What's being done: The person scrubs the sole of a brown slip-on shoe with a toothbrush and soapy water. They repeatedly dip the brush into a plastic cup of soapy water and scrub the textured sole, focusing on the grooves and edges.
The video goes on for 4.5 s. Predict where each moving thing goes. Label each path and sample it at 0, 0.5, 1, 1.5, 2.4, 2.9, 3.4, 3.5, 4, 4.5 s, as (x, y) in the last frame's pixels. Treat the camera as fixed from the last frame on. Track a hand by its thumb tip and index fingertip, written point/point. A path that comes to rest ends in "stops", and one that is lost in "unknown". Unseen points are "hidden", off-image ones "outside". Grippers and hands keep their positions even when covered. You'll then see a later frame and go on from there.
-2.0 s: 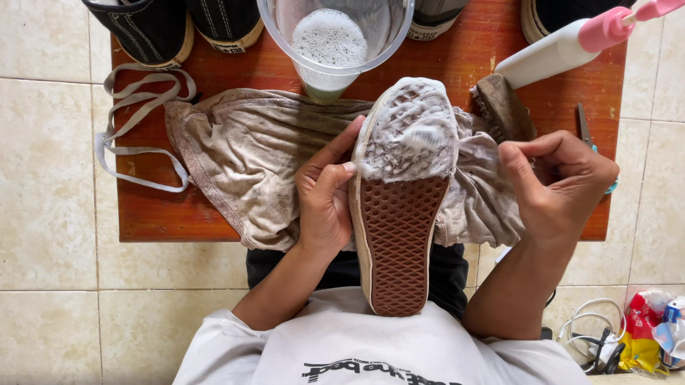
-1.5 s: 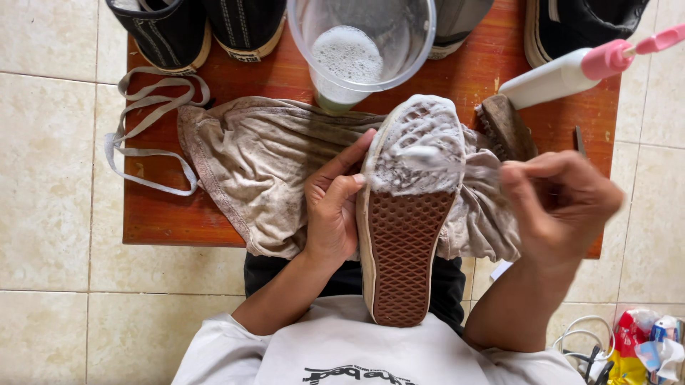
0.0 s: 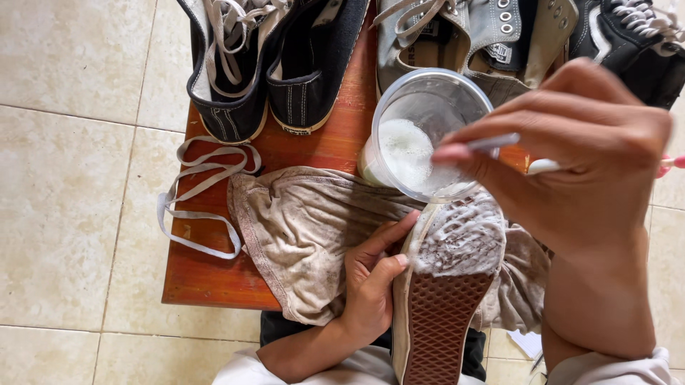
clear plastic toothbrush: (460, 153) (460, 143) (463, 146) (459, 188) (468, 204) (482, 200) (471, 172) (473, 182) (523, 207) (531, 259)
left hand: (405, 259)/(414, 216) (406, 259)/(415, 216) (407, 261)/(416, 216) (406, 256)/(414, 215) (405, 255)/(400, 199) (403, 255)/(402, 199) (403, 254)/(402, 201) stops
right hand: (426, 148)/(451, 153) (432, 136)/(460, 141) (441, 142)/(462, 145) (436, 205)/(450, 186) (445, 220)/(464, 202) (465, 215)/(488, 201) (443, 179)/(463, 167) (449, 180)/(474, 176) (642, 258)/(599, 209) (608, 278)/(587, 267)

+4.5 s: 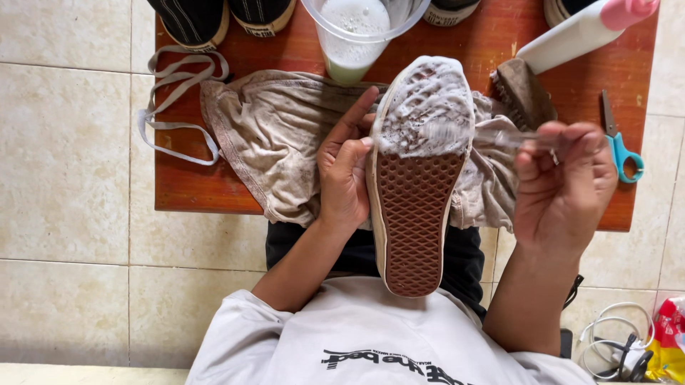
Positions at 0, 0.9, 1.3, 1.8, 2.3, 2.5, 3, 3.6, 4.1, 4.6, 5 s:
clear plastic toothbrush: (508, 137) (491, 156) (501, 145) (456, 155) (484, 161) (463, 153) (495, 147) (485, 156) (482, 147) (497, 150) (504, 133)
right hand: (588, 140)/(567, 135) (556, 150)/(546, 148) (563, 137)/(549, 137) (523, 142)/(507, 142) (546, 144)/(537, 141) (524, 138)/(512, 137) (560, 134)/(549, 135) (546, 140)/(537, 138) (540, 136)/(532, 134) (558, 134)/(549, 135) (573, 124)/(558, 128)

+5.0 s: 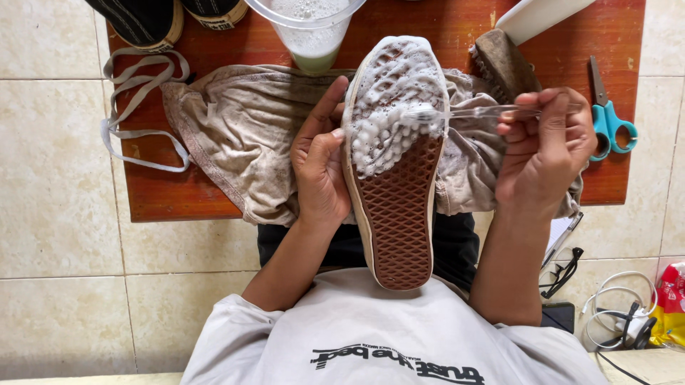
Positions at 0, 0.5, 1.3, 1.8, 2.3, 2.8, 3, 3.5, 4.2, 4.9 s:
clear plastic toothbrush: (487, 111) (439, 139) (494, 125) (467, 146) (497, 125) (469, 145) (505, 125) (469, 143) stops
right hand: (558, 96)/(543, 102) (501, 115)/(485, 116) (560, 102)/(550, 108) (529, 117)/(521, 117) (569, 102)/(559, 106) (526, 116)/(516, 117) (579, 101)/(566, 106) (527, 116)/(515, 118) stops

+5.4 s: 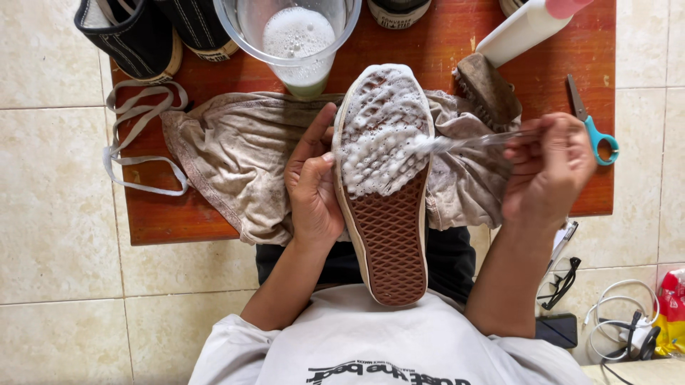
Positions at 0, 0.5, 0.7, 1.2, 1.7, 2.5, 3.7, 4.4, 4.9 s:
clear plastic toothbrush: (490, 140) (462, 160) (494, 140) (464, 159) (487, 140) (483, 151) (478, 155) (475, 149) (480, 155)
right hand: (558, 119)/(548, 123) (523, 132)/(518, 130) (571, 121)/(557, 128) (516, 134)/(502, 138) (566, 123)/(549, 128) (542, 123)/(534, 127) (538, 124)/(530, 129) (538, 122)/(529, 128) (531, 132)/(523, 135)

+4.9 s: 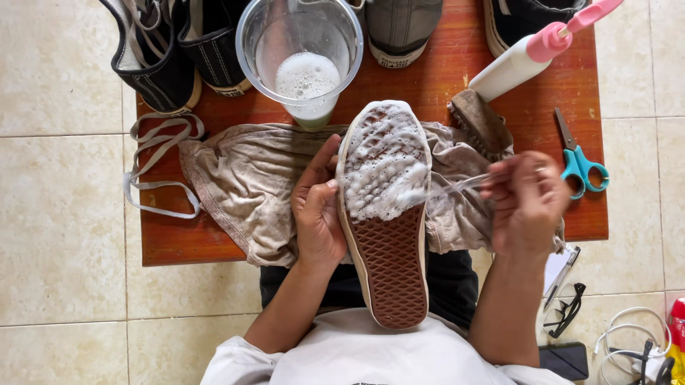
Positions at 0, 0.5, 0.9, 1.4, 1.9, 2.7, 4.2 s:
clear plastic toothbrush: (476, 181) (473, 182) (480, 169) (470, 179) (472, 176) (485, 170) (491, 172)
right hand: (523, 160)/(516, 163) (525, 158)/(515, 163) (542, 149)/(530, 153) (521, 154)/(513, 158) (526, 151)/(517, 156) (546, 149)/(534, 153) (549, 151)/(540, 154)

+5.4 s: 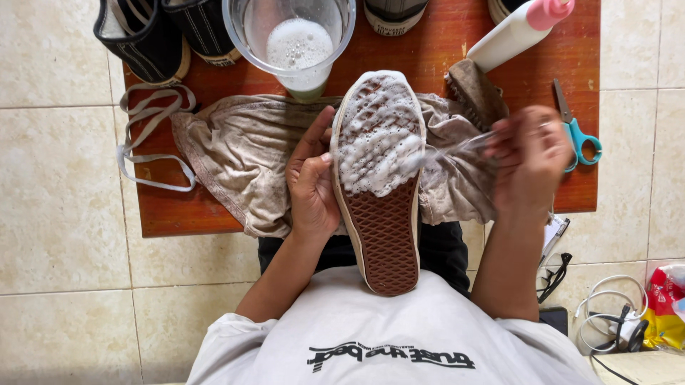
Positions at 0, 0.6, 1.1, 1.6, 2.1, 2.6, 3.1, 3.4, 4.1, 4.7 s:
sneaker with brown waffle sole: (381, 181) (381, 180) (380, 179) (381, 175) (381, 175) (379, 175) (382, 179) (385, 181) (406, 146) (393, 152)
clear plastic toothbrush: (471, 144) (455, 154) (475, 142) (465, 145) (462, 150) (469, 142) (446, 157) (438, 163) (465, 123) (451, 116)
left hand: (329, 156)/(325, 111) (329, 156)/(326, 111) (328, 158)/(326, 110) (329, 157)/(326, 110) (329, 155)/(326, 109) (330, 157)/(324, 110) (332, 157)/(330, 108) (333, 154)/(332, 116) (341, 107)/(353, 85) (343, 129)/(339, 101)
right hand: (530, 111)/(521, 120) (509, 117)/(506, 122) (535, 106)/(527, 115) (524, 108)/(514, 116) (510, 119)/(515, 118) (537, 110)/(522, 113) (504, 129)/(490, 130) (490, 140)/(476, 138) (539, 112)/(522, 102) (523, 107)/(507, 101)

